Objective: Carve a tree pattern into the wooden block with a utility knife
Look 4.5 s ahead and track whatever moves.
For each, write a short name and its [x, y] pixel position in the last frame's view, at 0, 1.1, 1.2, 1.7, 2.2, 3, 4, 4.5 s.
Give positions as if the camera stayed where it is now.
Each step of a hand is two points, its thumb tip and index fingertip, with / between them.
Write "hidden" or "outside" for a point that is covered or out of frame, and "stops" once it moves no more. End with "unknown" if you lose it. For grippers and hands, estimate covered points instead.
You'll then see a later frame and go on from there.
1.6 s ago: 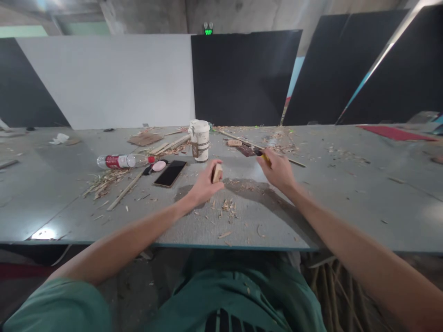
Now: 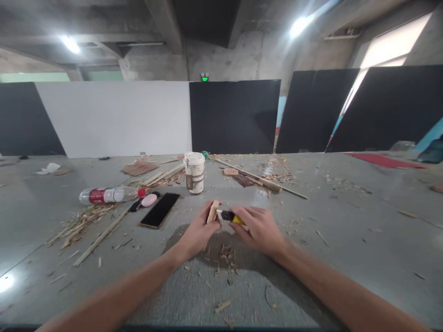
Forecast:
carved wooden block: [213, 212] [209, 201] [208, 205] [208, 207] [215, 209] [220, 212] [218, 206] [213, 208]
yellow and black utility knife: [235, 219] [247, 195] [246, 196] [239, 204] [236, 209] [237, 213] [232, 207] [238, 205]
left hand: [220, 226]/[223, 208] [220, 206]/[218, 195] [217, 205]/[216, 194] [217, 204]/[212, 198] [230, 219]/[222, 205] [235, 220]/[227, 205] [232, 204]/[224, 203] [227, 205]/[220, 204]
right hand: [231, 221]/[231, 217] [242, 196]/[241, 196] [244, 197]/[240, 198] [236, 205]/[233, 203] [232, 210]/[231, 207] [238, 213]/[230, 211] [236, 209]/[229, 202] [238, 207]/[231, 202]

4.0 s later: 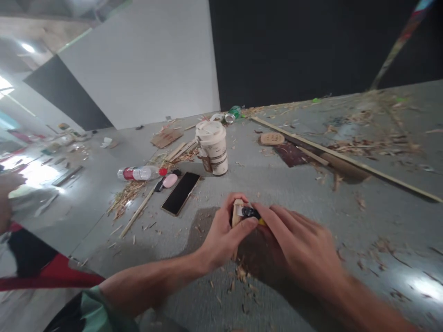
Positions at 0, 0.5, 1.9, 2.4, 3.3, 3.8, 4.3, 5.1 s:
yellow and black utility knife: [260, 219] [269, 218] [270, 227] [268, 228] [265, 228] [261, 229] [262, 227] [261, 233]
left hand: [259, 219]/[249, 207] [251, 216]/[243, 206] [254, 229]/[245, 206] [253, 231]/[244, 197] [258, 231]/[245, 202] [256, 227]/[243, 203] [256, 226]/[241, 207] [257, 235]/[246, 208]
right hand: [265, 223]/[255, 209] [269, 223]/[259, 209] [264, 231]/[256, 221] [260, 231]/[255, 224] [263, 231]/[258, 225] [261, 230]/[256, 224] [259, 230]/[254, 222] [261, 235]/[255, 230]

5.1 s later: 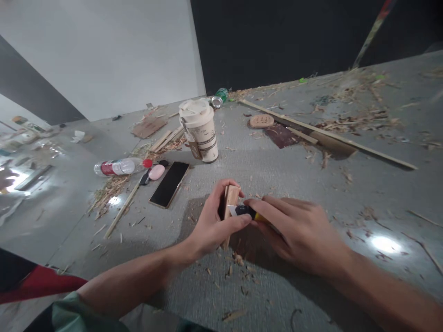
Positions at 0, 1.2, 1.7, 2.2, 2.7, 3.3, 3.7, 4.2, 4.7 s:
yellow and black utility knife: [256, 215] [255, 220] [258, 214] [259, 212] [259, 212] [258, 212] [258, 212] [272, 203] [259, 215]
left hand: [253, 218]/[240, 192] [253, 225]/[243, 192] [252, 216]/[242, 195] [250, 212]/[238, 195] [254, 216]/[240, 196] [250, 212]/[238, 194] [249, 211]/[236, 192] [247, 212]/[234, 195] [237, 211]/[233, 189]
right hand: [256, 218]/[250, 213] [253, 223]/[247, 216] [256, 215]/[252, 210] [256, 214]/[252, 206] [257, 215]/[250, 207] [259, 212]/[251, 207] [259, 213]/[251, 206] [262, 207]/[260, 198] [252, 218]/[249, 210]

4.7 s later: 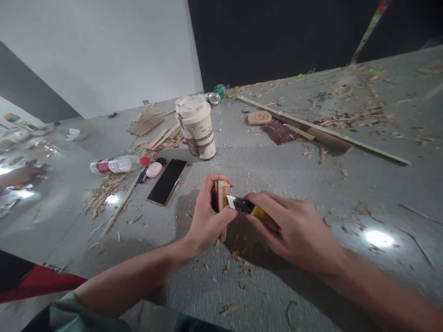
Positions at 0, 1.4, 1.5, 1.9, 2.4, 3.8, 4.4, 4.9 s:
yellow and black utility knife: [256, 211] [272, 192] [277, 190] [261, 205] [259, 200] [264, 207] stops
left hand: [235, 207]/[230, 185] [241, 205]/[230, 193] [242, 206]/[231, 192] [236, 204]/[230, 186] [236, 203]/[225, 181] [234, 205]/[219, 175] [235, 211]/[222, 177] [240, 210]/[226, 177]
right hand: [249, 214]/[246, 206] [263, 196]/[261, 184] [265, 194]/[263, 182] [255, 207]/[252, 203] [254, 201]/[254, 195] [257, 209]/[252, 201] stops

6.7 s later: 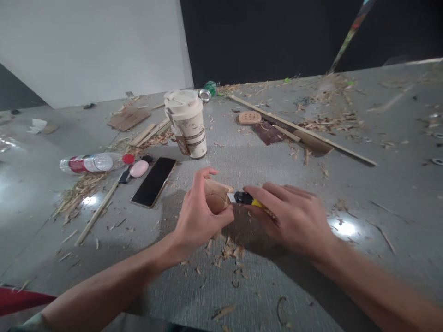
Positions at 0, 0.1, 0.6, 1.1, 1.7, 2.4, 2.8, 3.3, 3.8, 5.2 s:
carved wooden block: [217, 198] [216, 196] [217, 193] [217, 193] [230, 214] [228, 208] [226, 204] [228, 206] [224, 205] [231, 202]
yellow and black utility knife: [255, 201] [255, 200] [255, 200] [253, 200] [319, 161] [277, 200] stops
left hand: [227, 206]/[216, 175] [226, 204]/[215, 173] [221, 203]/[213, 173] [222, 204]/[213, 177] [225, 219]/[225, 186] [226, 218]/[230, 168] [217, 214]/[218, 196] [218, 220]/[222, 197] [217, 242]/[219, 231] [217, 203]/[223, 198]
right hand: [247, 204]/[248, 195] [246, 203]/[247, 193] [248, 202]/[250, 194] [246, 199]/[249, 194] [298, 160]/[295, 164] [216, 189]/[226, 203] [227, 178]/[235, 198] [232, 181]/[226, 197] [239, 231]/[221, 195] [236, 205]/[227, 197]

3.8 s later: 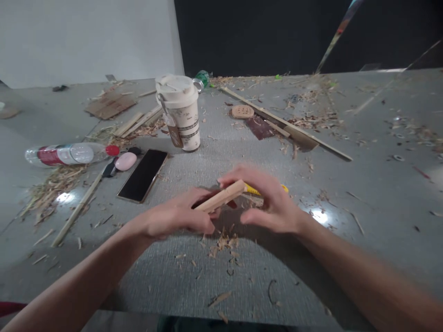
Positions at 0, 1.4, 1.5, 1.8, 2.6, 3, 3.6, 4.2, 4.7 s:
carved wooden block: [221, 197] [228, 194] [223, 194] [226, 193] [221, 190] [214, 185] [215, 184] [226, 197] [226, 198]
yellow and black utility knife: [254, 190] [254, 190] [254, 190] [254, 190] [254, 190] [254, 190] [245, 184] [244, 181] [245, 178]
left hand: [215, 234]/[216, 223] [213, 196]/[219, 190] [212, 194]/[218, 192] [218, 195]/[218, 193] [220, 197]/[219, 199] [213, 172]/[221, 182] [203, 168]/[224, 180] [205, 193]/[228, 201] [203, 196]/[230, 193]
right hand: [239, 222]/[219, 188] [233, 197]/[225, 189] [235, 194]/[221, 191] [239, 197]/[231, 205] [242, 183]/[242, 189] [246, 168]/[242, 180] [237, 182]/[239, 180] [235, 183]/[239, 184] [234, 179]/[236, 179]

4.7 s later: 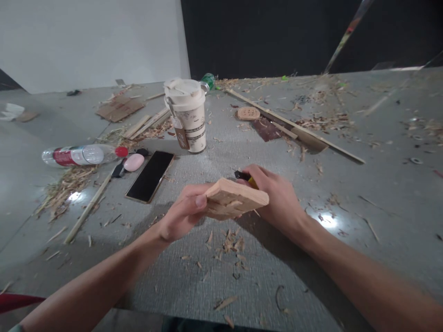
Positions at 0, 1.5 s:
carved wooden block: [233, 200] [218, 188]
yellow and black utility knife: [251, 181] [244, 200]
left hand: [211, 198]/[236, 195] [236, 205]/[231, 165]
right hand: [240, 181]/[242, 181] [239, 201]/[232, 197]

